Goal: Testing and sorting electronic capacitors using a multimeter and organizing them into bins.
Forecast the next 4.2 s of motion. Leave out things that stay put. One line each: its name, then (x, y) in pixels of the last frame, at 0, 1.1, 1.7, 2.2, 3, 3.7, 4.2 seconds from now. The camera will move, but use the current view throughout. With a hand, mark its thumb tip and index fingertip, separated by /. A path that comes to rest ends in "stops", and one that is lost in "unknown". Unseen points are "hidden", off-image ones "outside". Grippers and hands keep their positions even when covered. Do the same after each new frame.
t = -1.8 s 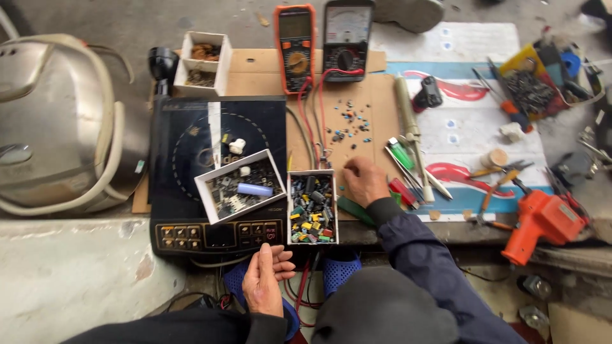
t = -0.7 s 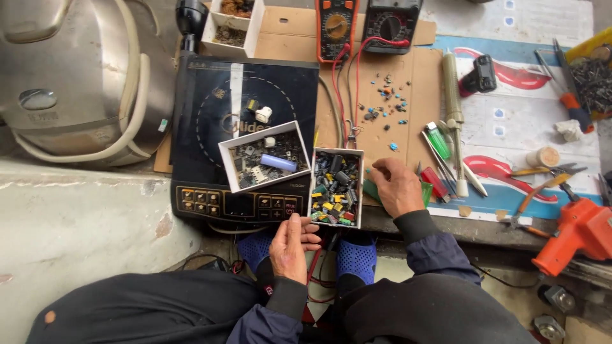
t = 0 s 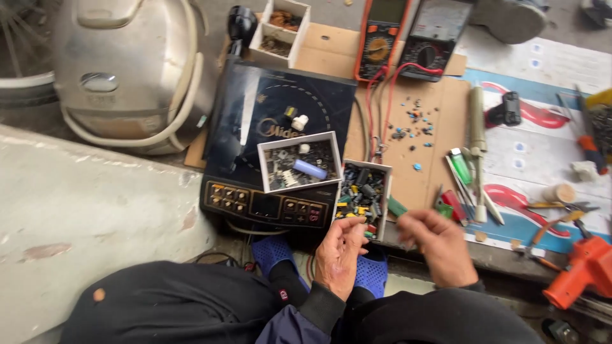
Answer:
handful of small capacitors: (416, 124) (416, 124) (416, 124) (407, 169) (406, 169) (408, 175) (406, 176)
left hand: (360, 232)/(363, 222) (402, 180)/(406, 174) (408, 173)/(413, 173) (394, 160)/(401, 159) (390, 165)/(399, 162) (394, 166)/(395, 167) (398, 164)/(394, 169)
right hand: (407, 224)/(402, 220) (424, 168)/(427, 164) (418, 139)/(419, 131) (421, 165)/(414, 160) (415, 143)/(415, 140) (410, 151)/(414, 152) (412, 151)/(416, 151)

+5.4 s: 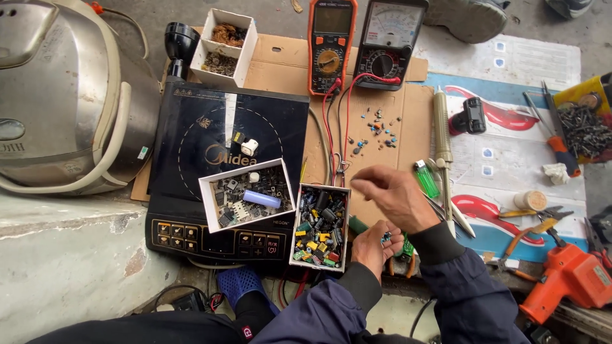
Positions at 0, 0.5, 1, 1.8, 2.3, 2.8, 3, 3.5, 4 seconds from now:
handful of small capacitors: (386, 238) (387, 241) (383, 240) (379, 229) (374, 209) (372, 209) (370, 205) (369, 200) (361, 194)
left hand: (382, 224)/(392, 231) (382, 225)/(397, 229) (378, 224)/(393, 226) (374, 210)/(383, 208) (368, 189)/(366, 189) (364, 194)/(361, 195) (361, 187)/(361, 188) (362, 179)/(365, 176) (351, 182)/(361, 176)
right hand: (356, 187)/(353, 185) (367, 152)/(367, 149) (363, 164)/(362, 163) (368, 166)/(372, 165) (371, 173)/(372, 167) (369, 172)/(376, 172) (373, 175)/(378, 175) (371, 171)/(371, 165) (371, 182)/(369, 177)

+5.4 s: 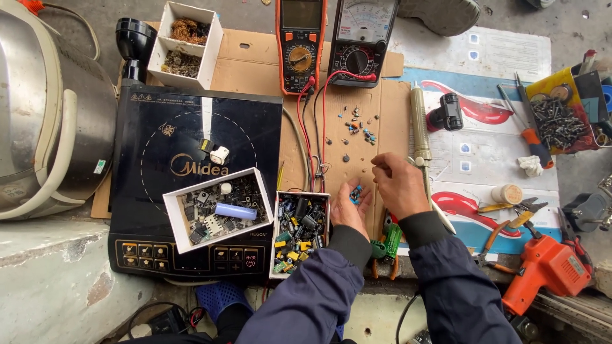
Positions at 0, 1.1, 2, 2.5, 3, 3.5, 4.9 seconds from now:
handful of small capacitors: (356, 194) (345, 195) (346, 192) (345, 190) (348, 192) (344, 191) (349, 191)
left hand: (343, 182)/(352, 176) (324, 178)/(341, 173) (327, 177)/(343, 172) (329, 177)/(343, 172) (332, 170)/(337, 170) (334, 172)/(346, 170) (339, 172)/(343, 172)
right hand: (376, 171)/(373, 163) (351, 161)/(357, 160) (362, 139)/(363, 135) (365, 160)/(365, 154) (354, 154)/(358, 152) (358, 183)/(348, 181) (374, 124)/(371, 110)

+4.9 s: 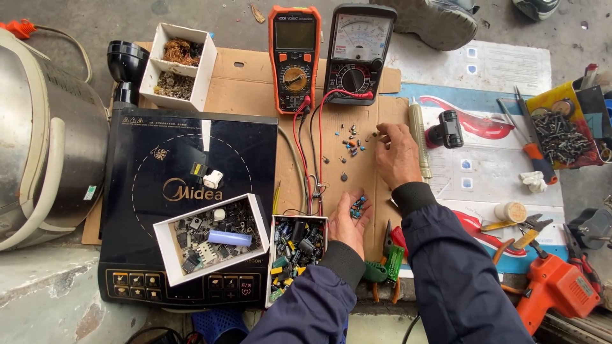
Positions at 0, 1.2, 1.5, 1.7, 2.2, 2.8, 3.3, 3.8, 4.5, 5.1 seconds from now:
handful of small capacitors: (358, 207) (358, 202) (358, 205) (359, 211) (364, 217) (362, 214) (357, 213) (354, 214) (347, 216) (346, 218)
left hand: (348, 188)/(351, 189) (347, 186)/(351, 184) (348, 181)/(350, 181) (350, 186)/(349, 188) (354, 199)/(359, 198) (349, 199)/(356, 195) (344, 197)/(345, 197) (341, 191)/(341, 194) (335, 203)/(346, 197) (333, 204)/(344, 199)
right hand: (381, 142)/(377, 129) (374, 150)/(352, 137) (370, 179)/(355, 159) (367, 184)/(356, 168) (362, 154)/(361, 152) (371, 170)/(373, 167) (359, 181)/(362, 163) (356, 184)/(358, 178) (367, 196)/(366, 187) (358, 193)/(364, 192)

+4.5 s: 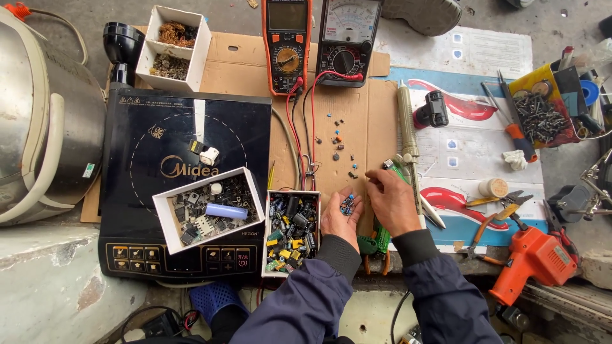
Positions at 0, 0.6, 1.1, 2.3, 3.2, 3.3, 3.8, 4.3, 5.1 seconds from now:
right hand: (367, 185)/(366, 176) (358, 182)/(364, 181) (360, 175)/(361, 168) (358, 185)/(360, 184) (357, 173)/(359, 170) (356, 167)/(362, 162) (361, 199)/(360, 203) (343, 166)/(349, 163) (340, 148)/(343, 144)

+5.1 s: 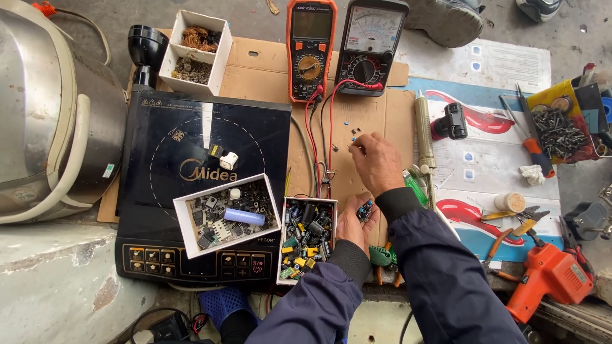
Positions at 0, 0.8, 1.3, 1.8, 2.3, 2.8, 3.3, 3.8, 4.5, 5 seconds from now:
handful of small capacitors: (365, 210) (367, 215) (366, 213) (363, 213) (372, 219) (375, 222) (375, 220) (374, 220) (363, 214) hidden
left hand: (352, 196)/(364, 195) (353, 199)/(356, 197) (355, 196)/(365, 194) (351, 194)/(359, 195) (357, 196)/(358, 200) (363, 207)/(379, 206) (364, 204)/(381, 204) (362, 205)/(379, 204) (356, 190)/(356, 191) (363, 225)/(360, 219)
right hand: (352, 150)/(355, 146) (340, 151)/(343, 148) (358, 163)/(360, 165) (377, 197)/(370, 191) (369, 149)/(374, 142) (375, 144)/(379, 139) (372, 154)/(381, 143) (371, 136)/(373, 138) (388, 188)/(381, 177) (343, 215)/(341, 206)

